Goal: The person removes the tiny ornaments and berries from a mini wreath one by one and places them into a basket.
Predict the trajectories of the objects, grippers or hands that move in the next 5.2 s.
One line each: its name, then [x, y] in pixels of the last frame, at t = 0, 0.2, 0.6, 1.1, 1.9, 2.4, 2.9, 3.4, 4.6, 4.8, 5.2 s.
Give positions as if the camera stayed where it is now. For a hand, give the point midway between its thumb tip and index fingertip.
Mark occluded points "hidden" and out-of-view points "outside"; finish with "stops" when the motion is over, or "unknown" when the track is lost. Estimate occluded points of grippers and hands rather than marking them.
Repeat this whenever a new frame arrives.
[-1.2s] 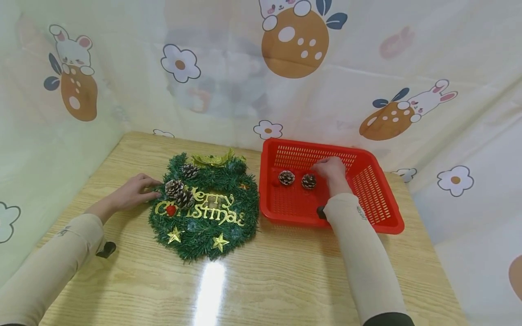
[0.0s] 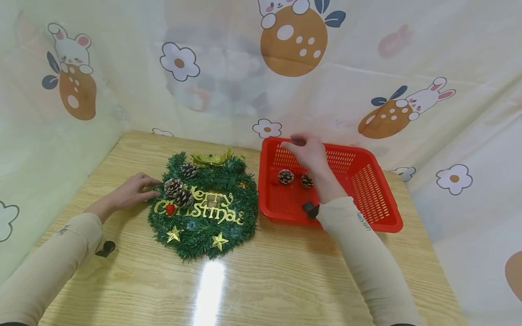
white-tipped pine cone: [185, 199] [185, 199] [185, 199] [185, 199] [185, 197] [186, 198] [186, 197] [191, 192] [232, 153] [249, 143] [276, 130]
right hand: [294, 141] [278, 143] [244, 152] [208, 175] [193, 194] [192, 196] [193, 196] [197, 190] [241, 155] [257, 144] [283, 131]

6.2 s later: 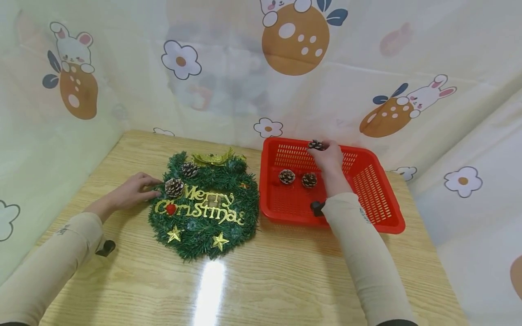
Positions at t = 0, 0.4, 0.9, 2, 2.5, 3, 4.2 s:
white-tipped pine cone: [316, 145] [316, 150] [316, 158] [313, 162] stops
right hand: [323, 146] [322, 152] [321, 158] [320, 162] [321, 147] [300, 131] [213, 160]

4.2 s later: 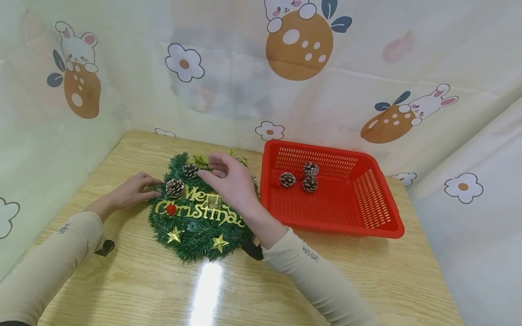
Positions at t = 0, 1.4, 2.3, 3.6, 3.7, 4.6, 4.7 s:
small red berry ornament: [170, 209] [170, 209] [170, 209] [171, 208] [172, 207] [188, 196] [191, 192]
right hand: [214, 164] [180, 201] [182, 202] [181, 204] [182, 205] [196, 194] [199, 189]

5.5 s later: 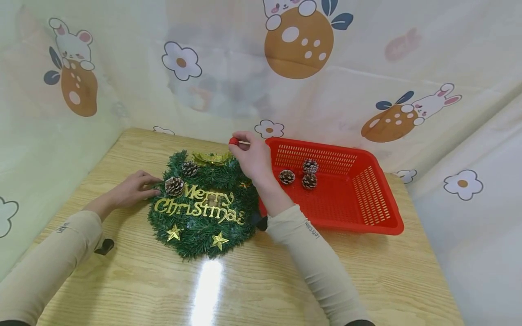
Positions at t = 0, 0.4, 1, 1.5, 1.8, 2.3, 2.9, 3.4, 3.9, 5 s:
small red berry ornament: [233, 141] [258, 128] [294, 127] [307, 136] [310, 141] [315, 147] [316, 156] hidden hidden [311, 162]
right hand: [240, 141] [263, 128] [299, 127] [313, 135] [316, 139] [318, 148] [322, 154] [326, 149] [314, 137] [235, 138]

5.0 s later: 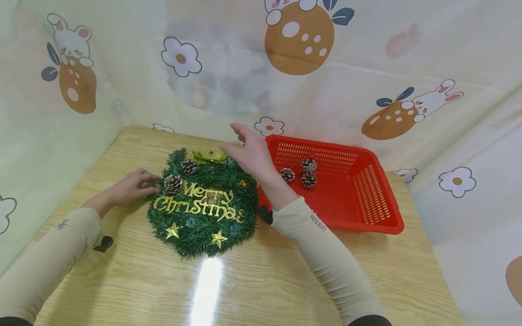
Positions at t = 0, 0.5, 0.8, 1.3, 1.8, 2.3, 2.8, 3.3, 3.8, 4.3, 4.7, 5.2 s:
white-tipped pine cone: [173, 184] [173, 184] [173, 184] [174, 183] [173, 183] [174, 182] [173, 183] [175, 178] [204, 137] [258, 116] [304, 122] [338, 155]
right hand: [235, 135] [198, 160] [188, 172] [183, 177] [183, 178] [183, 178] [182, 180] [183, 176] [211, 137] [263, 115] [310, 121] [344, 153]

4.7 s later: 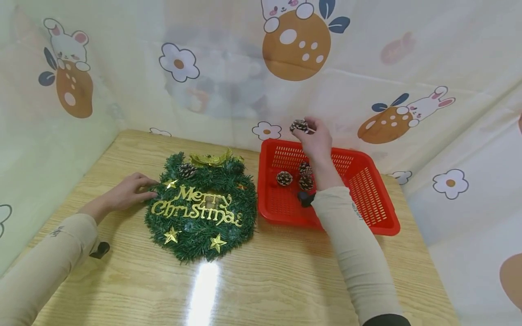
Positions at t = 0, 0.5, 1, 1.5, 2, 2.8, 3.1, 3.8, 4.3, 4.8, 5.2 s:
white-tipped pine cone: [301, 127] [334, 159] [334, 175] [331, 180] stops
right hand: [307, 126] [341, 156] [339, 174] [337, 177] [337, 160] [291, 132] [266, 129] [225, 141] [212, 150] [206, 156] [201, 159]

